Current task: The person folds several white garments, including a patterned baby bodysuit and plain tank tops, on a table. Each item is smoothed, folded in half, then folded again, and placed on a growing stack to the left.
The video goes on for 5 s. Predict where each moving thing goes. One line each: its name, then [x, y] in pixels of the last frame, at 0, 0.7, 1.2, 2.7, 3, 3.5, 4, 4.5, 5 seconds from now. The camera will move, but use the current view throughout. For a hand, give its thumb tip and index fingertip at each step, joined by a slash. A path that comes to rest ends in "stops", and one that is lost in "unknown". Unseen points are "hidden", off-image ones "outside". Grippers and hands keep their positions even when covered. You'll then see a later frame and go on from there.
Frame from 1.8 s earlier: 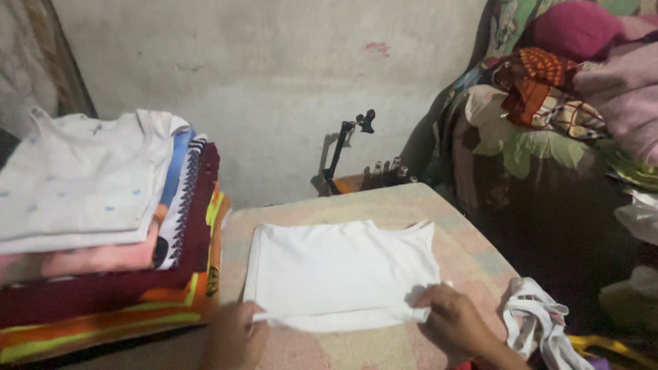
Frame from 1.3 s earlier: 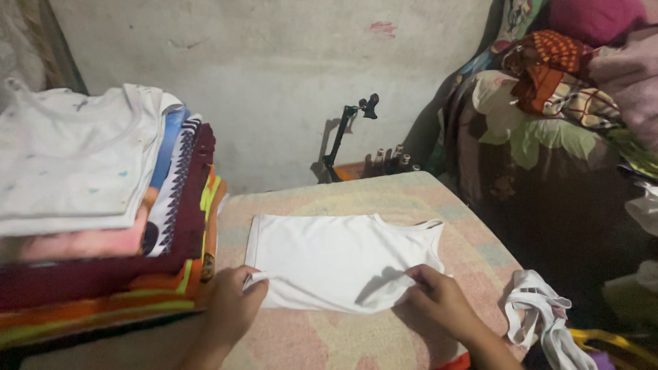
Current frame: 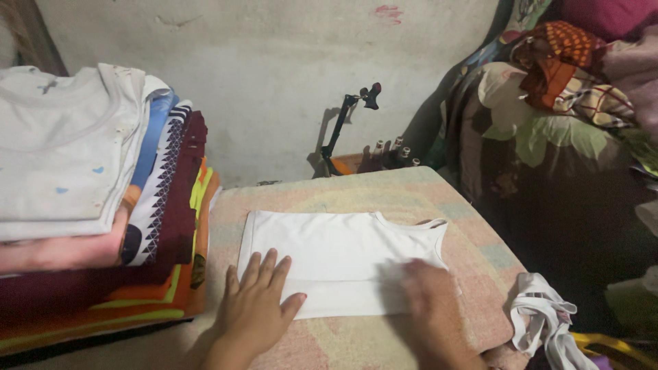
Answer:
plain white tank top: [341, 265] [350, 266] [349, 264] [330, 260] [326, 265] [339, 272] [342, 274] stops
left hand: [303, 290]/[286, 254] [348, 275]/[330, 241] [351, 275]/[330, 242] [269, 215]/[269, 209] [261, 210]/[263, 210] [249, 243]/[251, 246] [284, 258]/[264, 230] [261, 284]/[257, 274] [254, 276]/[252, 262]
right hand: [407, 278]/[411, 264] [470, 284]/[496, 281] [401, 284]/[405, 278] [356, 224]/[357, 202] [355, 215]/[361, 196] [379, 253]/[378, 244] [365, 259]/[375, 231] [396, 285]/[403, 280] [395, 270]/[394, 270]

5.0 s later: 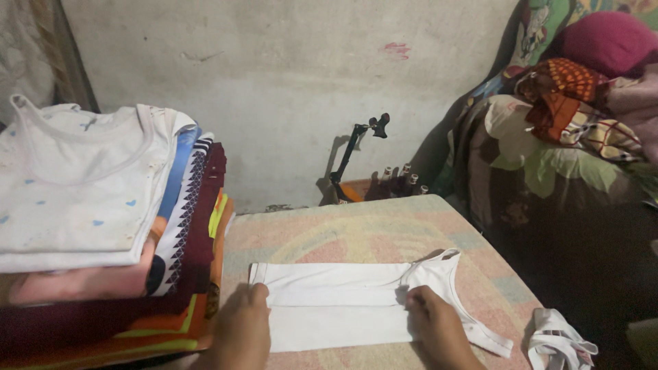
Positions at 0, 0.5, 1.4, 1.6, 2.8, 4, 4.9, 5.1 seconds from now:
plain white tank top: [357, 305] [355, 306] [357, 306] [359, 305] [363, 306] [355, 310] [443, 299] [426, 306]
left hand: [266, 306]/[264, 292] [303, 299]/[289, 266] [294, 298]/[274, 270] [296, 297]/[275, 268] [296, 300]/[275, 270] [276, 289]/[251, 284] [411, 283]/[401, 269] [407, 311]/[391, 277]
right hand: [406, 303]/[405, 303] [362, 306]/[373, 272] [484, 342]/[481, 330] [503, 327]/[502, 328] [405, 283]/[417, 270] [340, 306]/[354, 273] [497, 286]/[467, 276] [508, 286]/[509, 267]

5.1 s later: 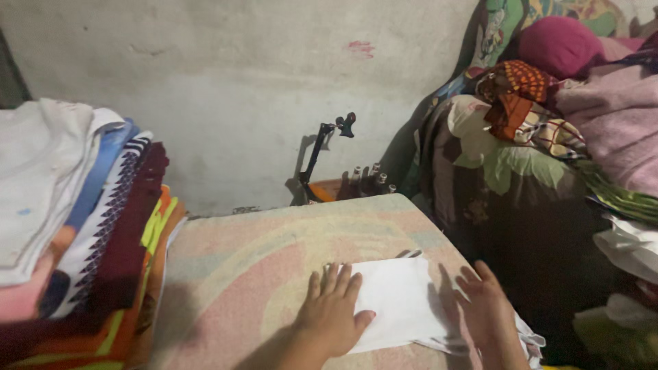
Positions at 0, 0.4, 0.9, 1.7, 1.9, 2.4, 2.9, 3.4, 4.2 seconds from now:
plain white tank top: [389, 302] [399, 303] [401, 286] [303, 293] [306, 291] [308, 287] [310, 281] [310, 282] [306, 290]
left hand: [369, 308]/[354, 274] [332, 291]/[330, 274] [353, 290]/[340, 289] [254, 335]/[262, 331] [252, 299]/[259, 295] [280, 244]/[271, 245] [287, 233]/[269, 222] [285, 226]/[282, 221] [281, 281]/[262, 253]
right hand: [468, 279]/[471, 261] [353, 268]/[345, 255] [389, 238]/[388, 233] [346, 341]/[346, 338] [357, 315]/[346, 312] [288, 315]/[281, 296] [288, 311]/[282, 291] [287, 311]/[280, 289] [311, 277]/[321, 249]

